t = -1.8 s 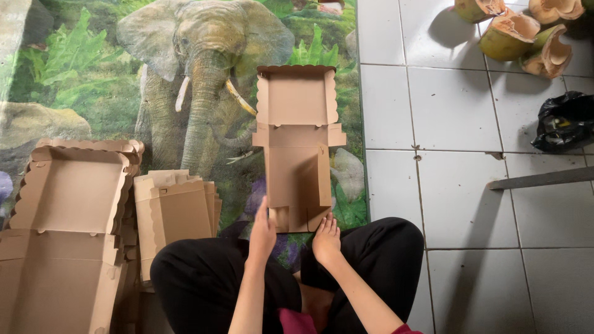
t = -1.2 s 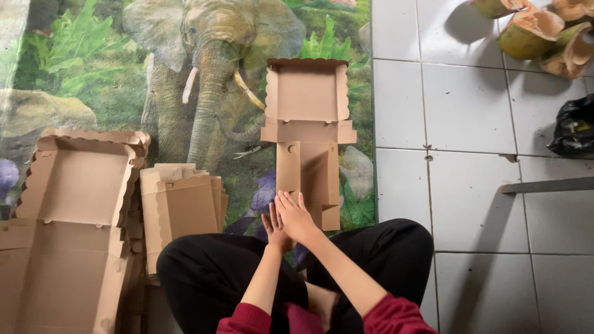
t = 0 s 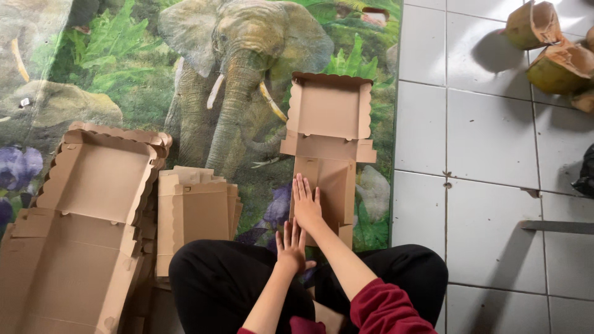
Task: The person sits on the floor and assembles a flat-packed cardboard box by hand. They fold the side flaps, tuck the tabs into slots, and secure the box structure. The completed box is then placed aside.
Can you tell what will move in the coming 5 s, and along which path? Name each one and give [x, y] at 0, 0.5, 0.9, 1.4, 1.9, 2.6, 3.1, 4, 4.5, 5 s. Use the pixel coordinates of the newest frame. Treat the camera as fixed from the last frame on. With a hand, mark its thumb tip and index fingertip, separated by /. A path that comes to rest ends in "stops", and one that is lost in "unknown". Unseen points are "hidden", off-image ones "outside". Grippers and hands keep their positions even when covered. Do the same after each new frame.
brown cardboard box with scalloped lid: [327, 160] [328, 161] [328, 162] [328, 159] [329, 158] [329, 161] [324, 174] [326, 171] stops
left hand: [317, 263]/[303, 226] [303, 262]/[297, 240] [302, 263]/[296, 239] [303, 264]/[297, 242] [301, 264]/[299, 241] [295, 257]/[298, 240] [294, 256]/[295, 257] [308, 224]/[305, 202] stops
right hand: [303, 204]/[294, 180] [296, 235]/[294, 210] [305, 214]/[295, 192] [305, 181]/[299, 158] [304, 179]/[300, 157] [299, 236]/[302, 213] [304, 254]/[303, 234] [335, 182]/[344, 164] [331, 164]/[347, 147] [331, 185]/[344, 168]

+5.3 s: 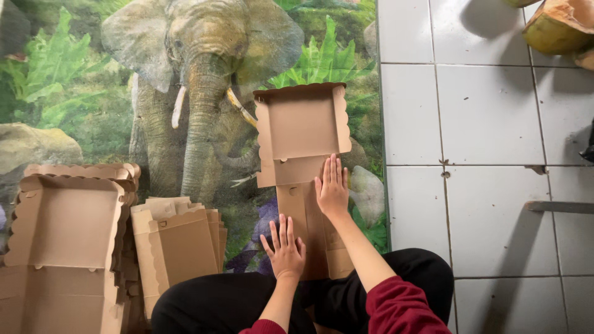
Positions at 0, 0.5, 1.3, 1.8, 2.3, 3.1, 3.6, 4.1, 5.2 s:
left hand: [298, 239]/[289, 218] [297, 239]/[288, 218] [301, 243]/[291, 225] [296, 239]/[287, 218] [301, 239]/[288, 219] [284, 240]/[281, 224] [289, 250]/[285, 238] [300, 264]/[287, 251] [266, 249]/[271, 243]
right hand: [317, 178]/[328, 159] [316, 180]/[327, 162] [268, 206]/[255, 185] [268, 189]/[276, 167] [271, 202]/[275, 178] [273, 211]/[276, 187] [295, 274]/[291, 250] [304, 269]/[314, 243] [294, 275]/[304, 269]

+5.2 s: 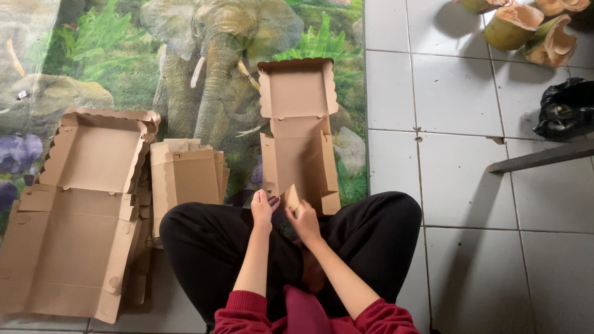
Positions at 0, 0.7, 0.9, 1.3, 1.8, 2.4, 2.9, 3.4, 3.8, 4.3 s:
left hand: [262, 191]/[267, 189] [269, 183]/[268, 185] [278, 184]/[276, 183] [284, 188]/[283, 187] [289, 193]/[286, 191] [289, 193]/[287, 192] [291, 191]/[291, 192] stops
right hand: [285, 208]/[294, 207] [287, 213]/[298, 209] [294, 203]/[298, 202] [296, 191]/[298, 191] [295, 194]/[295, 190] [294, 186]/[293, 184] [293, 189]/[293, 184] [293, 191]/[295, 186] [294, 190]/[294, 186] [301, 195]/[295, 188]

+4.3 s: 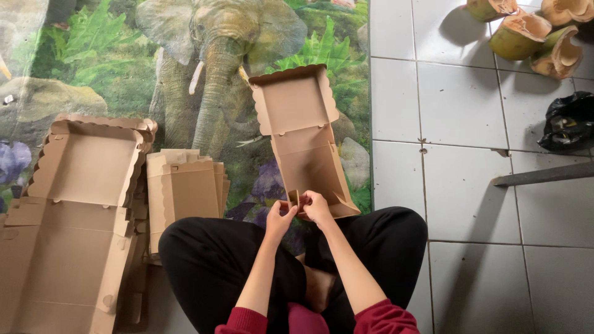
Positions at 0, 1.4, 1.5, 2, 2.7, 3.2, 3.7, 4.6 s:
brown cardboard box with scalloped lid: [303, 146] [304, 144] [302, 147] [295, 147] [288, 149] stops
left hand: [298, 207]/[291, 205] [268, 199]/[281, 201] [263, 198]/[276, 200] [305, 214]/[305, 220] [306, 216]/[303, 215] [305, 217]/[304, 214] [311, 218]/[306, 214] [303, 217]/[303, 214]
right hand: [304, 208]/[298, 201] [296, 206]/[299, 210] [288, 204]/[290, 206] [326, 195]/[332, 191] [315, 209]/[319, 201] [309, 214]/[315, 204] [308, 212]/[315, 203] [303, 210]/[311, 204]

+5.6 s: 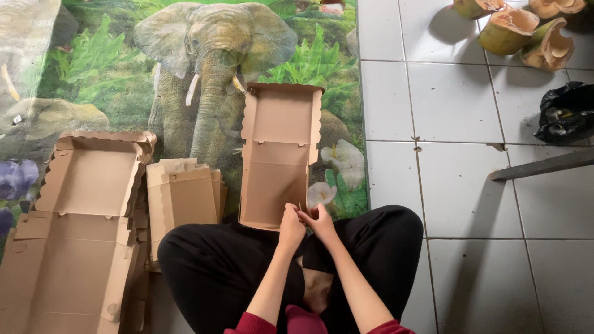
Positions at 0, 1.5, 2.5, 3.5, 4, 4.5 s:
brown cardboard box with scalloped lid: [279, 158] [283, 162] [284, 158] [283, 170] stops
left hand: [299, 221]/[296, 212] [255, 187]/[248, 186] [252, 180]/[255, 181] stops
right hand: [297, 213]/[310, 214] [327, 214]/[328, 203] [265, 153]/[265, 153] [259, 180]/[259, 178] stops

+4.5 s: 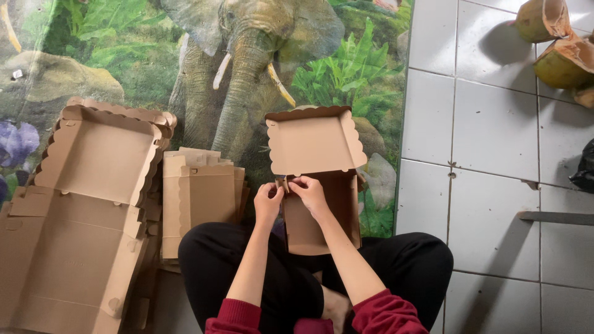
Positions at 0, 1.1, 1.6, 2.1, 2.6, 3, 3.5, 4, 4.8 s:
brown cardboard box with scalloped lid: [316, 179] [318, 179] [318, 180] [322, 179] [329, 183] [327, 186] [323, 183] [324, 179] [326, 179]
left hand: [282, 189]/[281, 188] [268, 183]/[277, 186] [274, 185]/[279, 188] [296, 195]/[285, 187] [288, 219]/[287, 200] [288, 215]/[284, 199] [354, 252]/[348, 228] [322, 261]/[342, 235] [329, 262]/[345, 241]
right hand: [287, 185]/[288, 181] [284, 187]/[289, 196] [323, 195]/[328, 204] [362, 231]/[364, 215] [351, 235]/[356, 224] [364, 223]/[360, 219] [355, 206]/[357, 204] [362, 206]/[360, 207] [358, 210]/[359, 212]

